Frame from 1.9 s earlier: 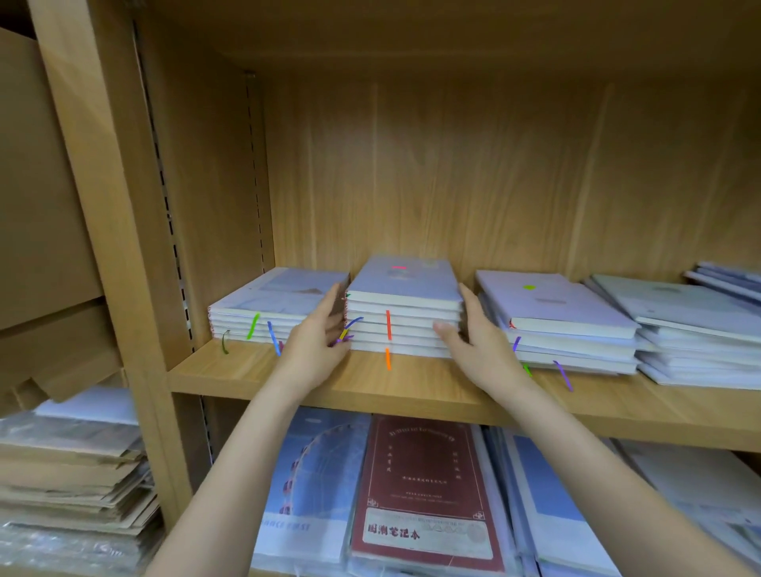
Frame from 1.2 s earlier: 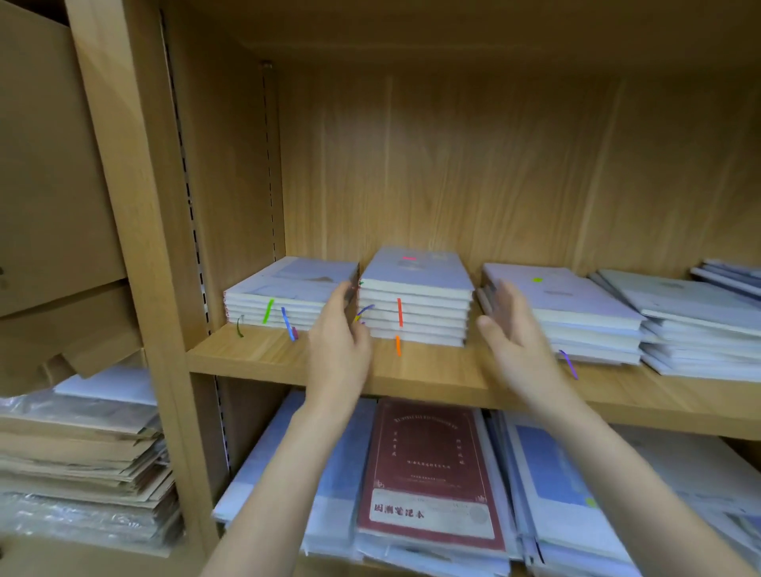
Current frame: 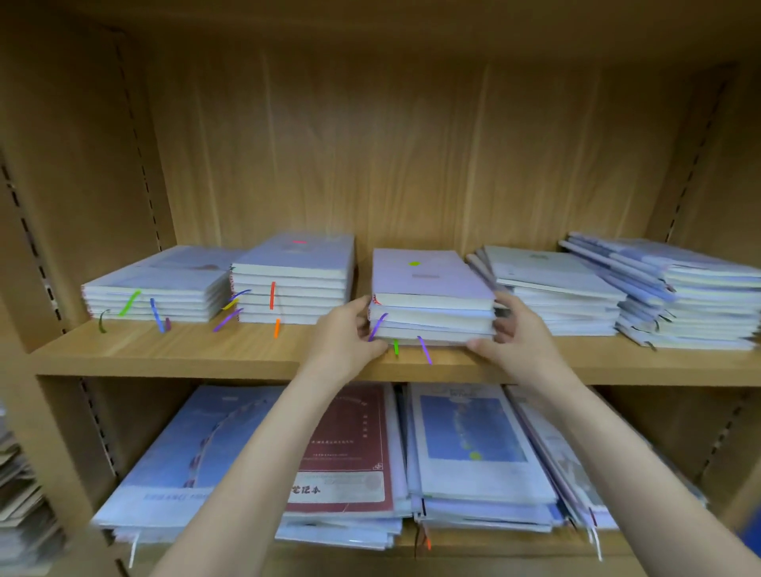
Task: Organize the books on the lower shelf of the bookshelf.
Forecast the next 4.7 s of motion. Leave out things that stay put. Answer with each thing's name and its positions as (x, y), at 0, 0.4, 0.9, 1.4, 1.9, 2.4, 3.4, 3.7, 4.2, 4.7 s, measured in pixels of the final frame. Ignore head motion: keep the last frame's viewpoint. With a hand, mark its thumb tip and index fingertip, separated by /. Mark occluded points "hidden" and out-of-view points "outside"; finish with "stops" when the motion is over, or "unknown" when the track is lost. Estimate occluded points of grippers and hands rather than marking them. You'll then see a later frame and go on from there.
stack of lavender notebooks with green sticker: (430, 294) (432, 302) (429, 302) (428, 301) (429, 302) (429, 301) (427, 300) (418, 286) stops
left hand: (386, 344)/(387, 297) (394, 343)/(376, 305) (383, 352)/(385, 320) (388, 337)/(381, 295) (384, 347)/(380, 300) (382, 311)/(375, 282) (374, 342)/(377, 297) (358, 319)/(374, 289) (378, 325)/(380, 281) (371, 313)/(368, 264)
right hand: (465, 341)/(483, 291) (473, 341)/(487, 297) (470, 344)/(484, 302) (474, 338)/(483, 285) (478, 332)/(485, 286) (468, 325)/(479, 286) (468, 342)/(467, 283) (455, 323)/(455, 270) (445, 314)/(455, 267) (461, 291)/(462, 272)

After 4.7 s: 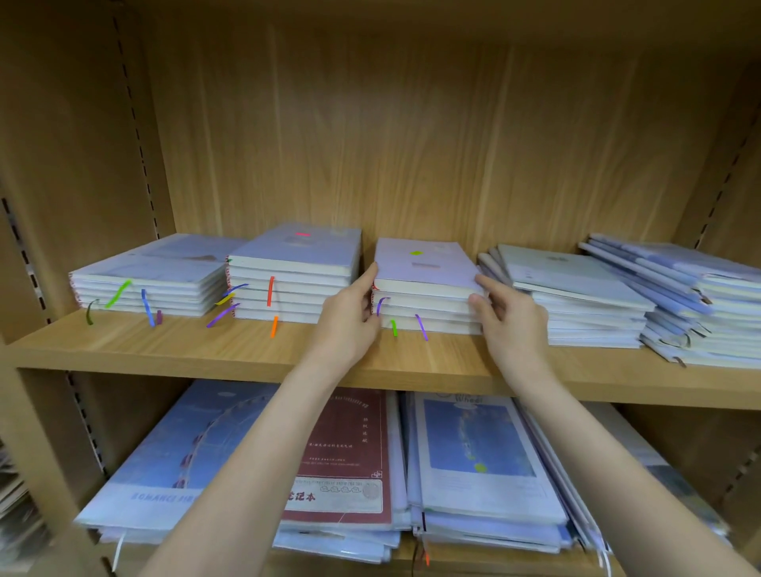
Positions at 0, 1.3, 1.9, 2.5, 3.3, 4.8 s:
stack of gray-green notebooks: (573, 295) (573, 295) (574, 295) (595, 311) (593, 313) (591, 316)
left hand: (376, 314)/(375, 261) (431, 300)/(445, 258) (513, 318)/(498, 259) (517, 355)/(509, 320) (535, 355)/(533, 329) (509, 356)/(517, 331)
right hand: (474, 293)/(476, 273) (605, 298)/(615, 270) (599, 347)/(629, 280) (623, 350)/(649, 293) (636, 350)/(648, 304) (632, 372)/(645, 324)

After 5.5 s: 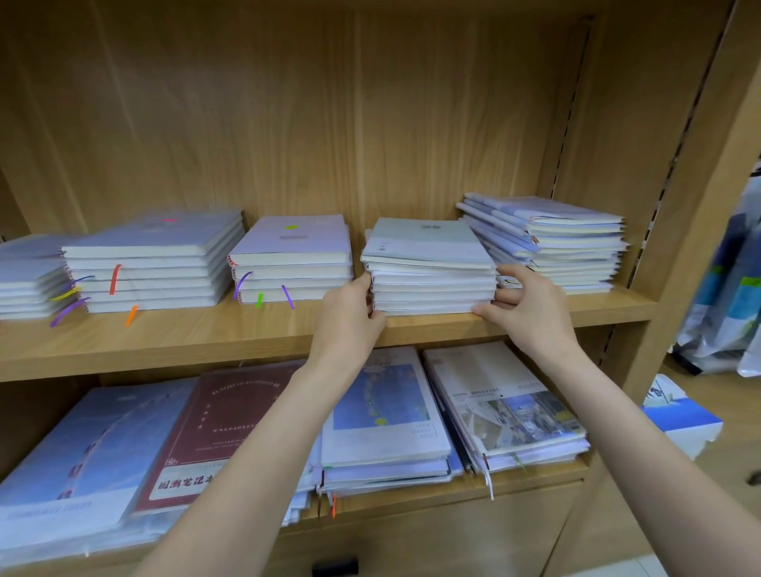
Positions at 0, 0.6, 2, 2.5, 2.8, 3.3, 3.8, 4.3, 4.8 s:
left hand: (369, 315)/(378, 301) (383, 288)/(371, 245) (358, 287)/(368, 263) (375, 295)/(378, 286) (378, 300)/(377, 278) (382, 311)/(377, 264) (401, 306)/(367, 256) (402, 313)/(378, 254) (366, 311)/(378, 271)
right hand: (471, 308)/(488, 266) (474, 260)/(475, 241) (483, 270)/(482, 244) (478, 278)/(486, 248) (483, 278)/(493, 248) (481, 283)/(477, 260) (472, 282)/(489, 241) (478, 268)/(488, 232) (469, 304)/(469, 236)

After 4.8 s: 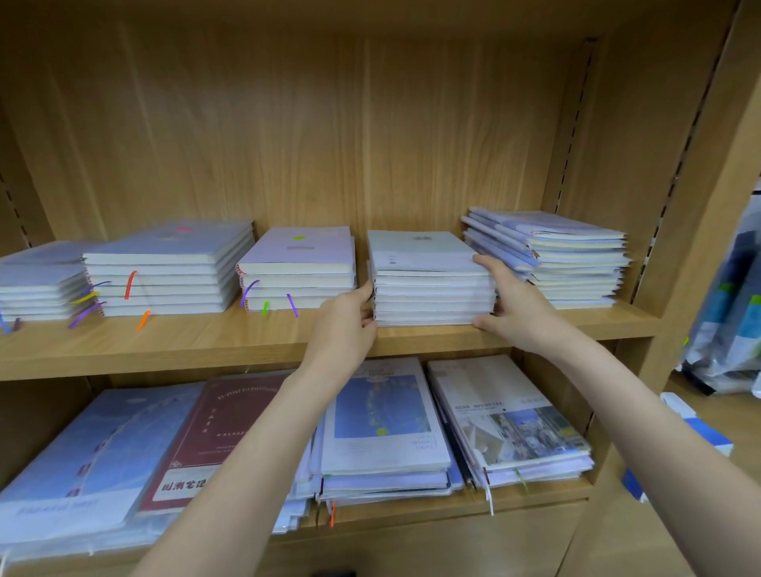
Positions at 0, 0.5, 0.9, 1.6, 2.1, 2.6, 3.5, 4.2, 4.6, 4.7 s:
stack of gray-green notebooks: (430, 276) (431, 276) (431, 277) (431, 276) (432, 277) (432, 277) (424, 261) stops
left hand: (367, 321)/(380, 282) (370, 327)/(373, 280) (366, 327)/(373, 280) (369, 313)/(363, 266) (384, 320)/(377, 265) (374, 318)/(372, 252) (384, 292)/(372, 248) (384, 282)/(371, 257) (376, 304)/(374, 268) (375, 306)/(380, 265)
right hand: (468, 317)/(470, 250) (471, 320)/(489, 261) (470, 324)/(468, 283) (475, 315)/(469, 265) (473, 311)/(482, 245) (465, 315)/(458, 254) (458, 294)/(467, 237) (460, 293)/(474, 237) (471, 288)/(485, 240) (473, 287)/(485, 242)

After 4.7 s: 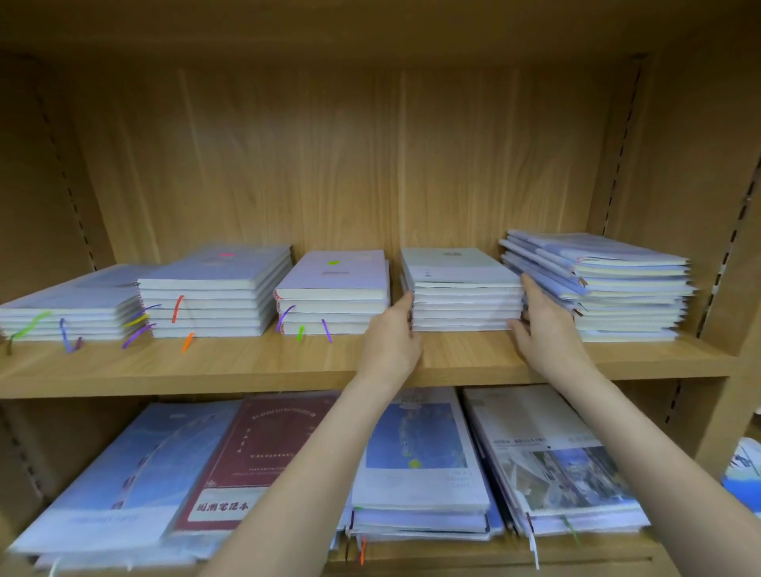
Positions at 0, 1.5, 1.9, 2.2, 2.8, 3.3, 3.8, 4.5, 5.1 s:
tall stack of thin blue-purple notebooks: (602, 284) (596, 284) (623, 299) (618, 301) (613, 301) (619, 302) stops
left hand: (408, 334)/(414, 291) (553, 328)/(529, 266) (575, 359)/(548, 276) (552, 361)/(550, 336) (557, 358)/(556, 347) (562, 344)/(554, 277) (613, 308)/(557, 249) (594, 305)/(553, 255) (591, 308)/(555, 264)
right hand: (512, 315)/(525, 267) (614, 317)/(666, 262) (653, 346)/(697, 279) (644, 374)/(664, 327) (648, 372)/(658, 338) (654, 326)/(662, 290) (651, 312)/(677, 249) (646, 309)/(669, 260) (665, 317)/(684, 263)

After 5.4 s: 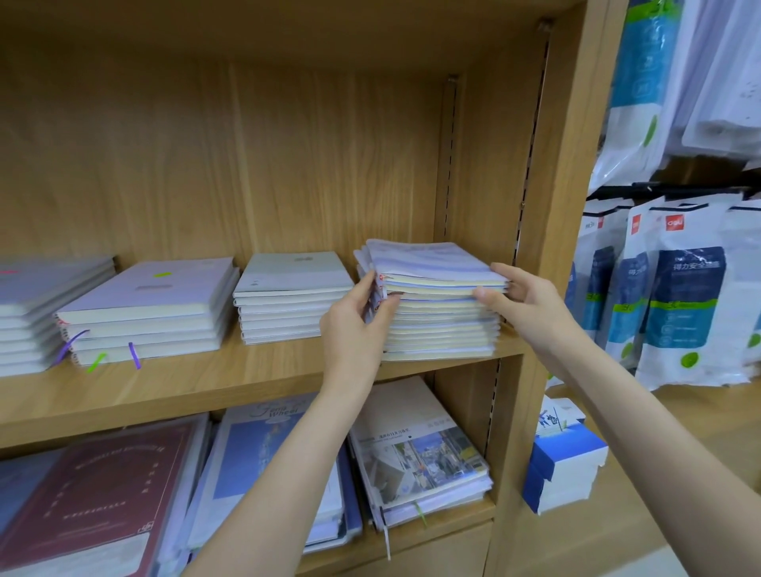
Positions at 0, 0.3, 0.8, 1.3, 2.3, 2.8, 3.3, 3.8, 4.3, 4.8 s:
left hand: (395, 293)/(377, 264) (387, 292)/(375, 265) (385, 299)/(375, 260) (400, 319)/(377, 268) (399, 326)/(371, 263) (405, 340)/(377, 275) (413, 332)/(398, 275) (384, 363)/(390, 309) (374, 379)/(374, 317) (372, 350)/(386, 325)
right hand: (473, 287)/(490, 259) (471, 284)/(486, 257) (481, 280)/(487, 261) (462, 294)/(481, 263) (479, 279)/(482, 261) (481, 274)/(476, 259) (451, 274)/(461, 259) (462, 339)/(476, 285) (467, 350)/(481, 312) (467, 351)/(482, 324)

